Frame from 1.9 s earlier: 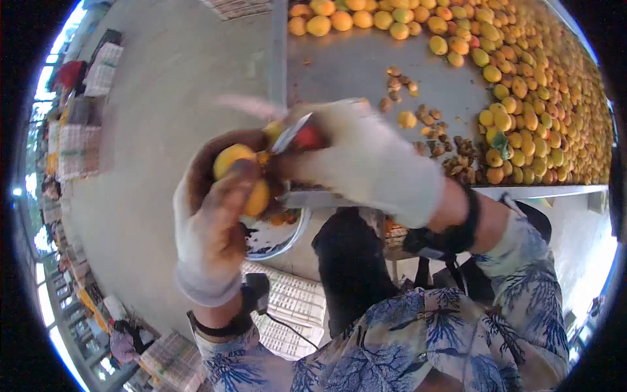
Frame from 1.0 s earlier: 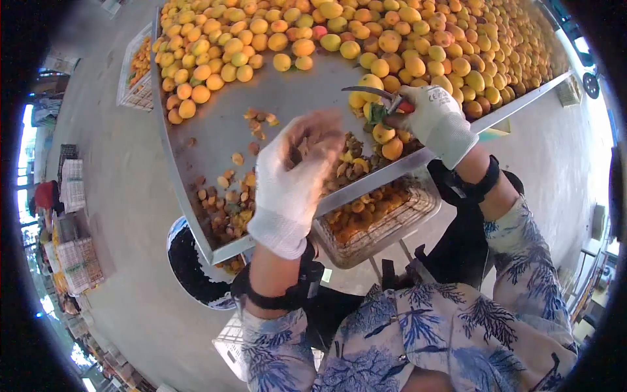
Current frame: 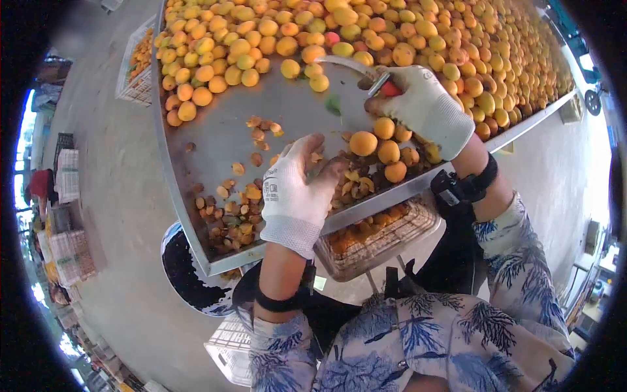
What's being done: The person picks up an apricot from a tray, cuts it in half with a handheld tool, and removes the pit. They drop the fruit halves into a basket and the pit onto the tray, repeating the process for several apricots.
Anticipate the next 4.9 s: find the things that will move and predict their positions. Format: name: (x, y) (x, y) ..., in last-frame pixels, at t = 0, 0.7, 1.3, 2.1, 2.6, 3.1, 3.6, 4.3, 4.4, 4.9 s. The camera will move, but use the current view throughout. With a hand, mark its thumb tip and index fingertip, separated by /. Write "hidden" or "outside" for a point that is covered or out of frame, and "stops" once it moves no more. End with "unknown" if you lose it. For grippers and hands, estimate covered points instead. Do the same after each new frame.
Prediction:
curved knife with red handle: (378, 84) (297, 91) (390, 147) (391, 154) (373, 154) (343, 150) (373, 144) (423, 133) (477, 139) (470, 168)
small yellow apricot: hidden (279, 116) (323, 148) (338, 155) (331, 144) (322, 144) (321, 147) (375, 191) (372, 185) (352, 169)
left hand: (329, 170)/(317, 139) (285, 161)/(254, 126) (339, 167)/(320, 122) (345, 171)/(342, 132) (332, 150)/(332, 125) (322, 135)/(327, 123) (302, 148)/(323, 136) (374, 189)/(379, 175) (371, 183)/(379, 171) (347, 168)/(354, 154)
right hand: (376, 105)/(377, 88) (292, 135)/(286, 108) (382, 168)/(380, 144) (388, 173)/(391, 152) (368, 174)/(363, 154) (341, 171)/(339, 151) (365, 158)/(360, 175) (401, 147)/(399, 155) (461, 122)/(426, 132) (414, 169)/(411, 146)

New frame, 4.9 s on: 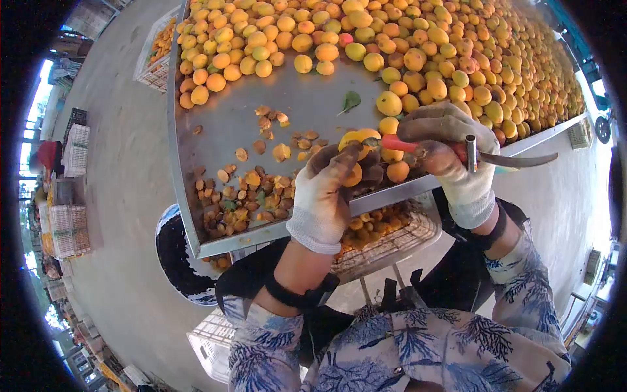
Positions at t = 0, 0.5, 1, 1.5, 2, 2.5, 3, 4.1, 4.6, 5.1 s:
curved knife with red handle: (470, 154) (451, 139) (434, 116) (420, 126) (398, 117) (391, 103) (365, 136) (382, 128) (379, 131) (374, 159)
small yellow apricot: (352, 157) (354, 168) (364, 177) (359, 174) (389, 216) hidden hidden hidden hidden hidden
large yellow-orange apricot: (367, 138) (367, 138) (367, 138) (367, 138) (367, 138) (356, 120) (330, 152) (347, 155) (346, 153) (334, 157)
left hand: (346, 153)/(355, 144) (356, 163)/(355, 153) (374, 184)/(371, 157) (361, 173)/(362, 151) (388, 202)/(392, 188) (361, 178)/(324, 132) (360, 174)/(324, 129) (362, 178)/(342, 130) (356, 169)/(343, 128) (334, 170)/(335, 133)
right hand: (412, 151)/(410, 129) (400, 137)/(401, 137) (412, 107)/(405, 129) (408, 101)/(394, 118) (384, 128)/(386, 120) (372, 104)/(368, 127) (349, 139)/(351, 174) (378, 135)/(371, 141) (385, 125)/(373, 140) (372, 169)/(366, 155)

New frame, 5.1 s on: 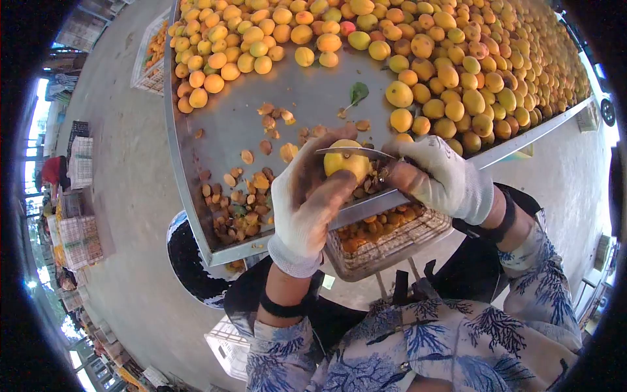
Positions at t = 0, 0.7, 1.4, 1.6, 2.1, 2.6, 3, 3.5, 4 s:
curved knife with red handle: (390, 161) (367, 148) (343, 154) (334, 167) (345, 149) (333, 167) (348, 148) (338, 143) (353, 140)
large yellow-orange apricot: (347, 162) (343, 148) (317, 144) (321, 149) (323, 144) (320, 149) (308, 133) (302, 128) (307, 127)
left hand: (347, 177)/(346, 134) (354, 145)/(343, 123) (307, 127)/(324, 126) (306, 135)/(324, 131) (305, 131)/(316, 122) (297, 144)/(322, 137) (286, 129)/(312, 120) (276, 126)/(317, 116) (300, 131)/(318, 115)
right hand: (389, 173)/(381, 156) (370, 168)/(365, 152) (348, 173)/(345, 150) (334, 178)/(323, 190) (342, 170)/(341, 149) (332, 185)/(323, 202) (342, 171)/(346, 173) (328, 162)/(329, 175) (343, 164)/(354, 169)

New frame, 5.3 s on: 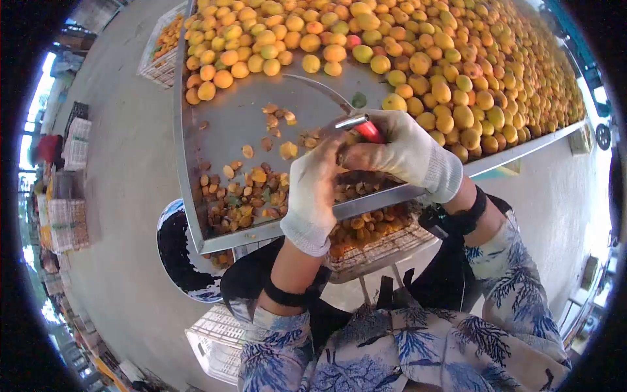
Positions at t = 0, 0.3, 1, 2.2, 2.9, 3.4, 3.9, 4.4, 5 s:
curved knife with red handle: (353, 122) (358, 133) (384, 107) (474, 90) (467, 95) (465, 94) (443, 95) (371, 108) (463, 103)
large yellow-orange apricot: hidden (347, 167) (348, 155) (364, 159) (371, 161) (376, 166) (375, 173) (340, 138) (340, 141)
left hand: (337, 147)/(350, 136) (346, 165)/(350, 148) (341, 161)/(346, 144) (370, 181)/(361, 129) (377, 179)/(375, 146) (374, 185)/(385, 154) (384, 185)/(388, 160) (328, 141)/(336, 123) (343, 153)/(332, 124)
right hand: (343, 159)/(336, 137) (356, 162)/(346, 144) (374, 142)/(368, 139) (442, 85)/(437, 123) (445, 80)/(430, 135) (450, 80)/(433, 141) (432, 80)/(413, 132) (356, 136)/(356, 138) (414, 89)/(391, 96)

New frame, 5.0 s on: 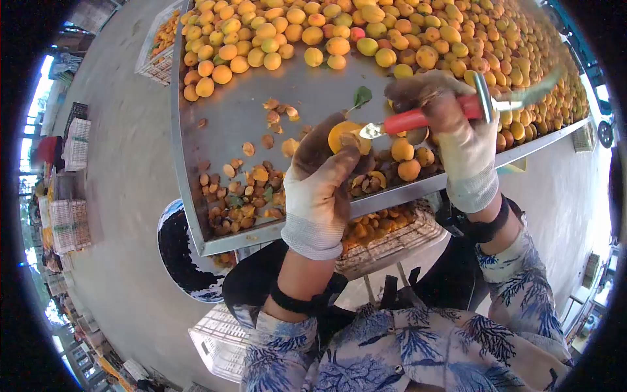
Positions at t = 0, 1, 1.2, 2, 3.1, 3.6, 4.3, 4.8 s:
curved knife with red handle: (482, 102) (454, 141) (440, 130) (418, 125) (429, 99) (360, 153) (343, 174) (342, 167)
large yellow-orange apricot: (348, 139) (345, 157) (348, 161) (344, 160) (334, 164) (346, 185) (329, 166) hidden
left hand: (351, 152)/(338, 120) (338, 149)/(332, 133) (329, 141)/(339, 138) (315, 128)/(336, 132) (292, 127)/(335, 142) (303, 138)/(340, 135) (295, 137)/(340, 149) (283, 137)/(340, 142)
right hand: (431, 85)/(404, 92) (388, 139)/(381, 136) (386, 128)/(371, 140) (380, 120)/(368, 134) (376, 98)/(362, 109) (346, 172)/(342, 149) (353, 178)/(351, 158) (347, 181)/(337, 152)

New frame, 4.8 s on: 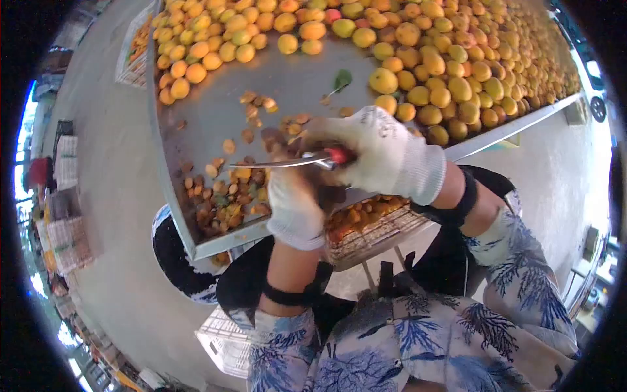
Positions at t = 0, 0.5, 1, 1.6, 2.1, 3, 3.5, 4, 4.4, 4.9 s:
curved knife with red handle: (321, 159) (396, 58) (389, 86) (374, 109) (375, 139) (358, 145) (347, 156) (369, 116) (388, 97) (407, 83)
orange apricot: (386, 105) (386, 105) (362, 106) (325, 127) (319, 126) (322, 134) (328, 141) (346, 149) (358, 144) (381, 107)
left hand: (255, 133)/(318, 131) (388, 191)/(388, 188) (360, 166)/(353, 143) (340, 155)/(313, 111) (335, 146)/(304, 119) (323, 142)/(310, 134) (341, 156)/(331, 139) (364, 160)/(334, 151) (369, 165)/(352, 148) (334, 166)/(337, 139)
right hand: (328, 172)/(314, 143) (382, 78)/(388, 63) (371, 110)/(389, 109) (360, 121)/(357, 123) (361, 160)/(365, 139) (341, 163)/(347, 143) (342, 183)/(336, 171) (349, 155)/(345, 123) (388, 106)/(380, 134) (404, 86)/(392, 114)

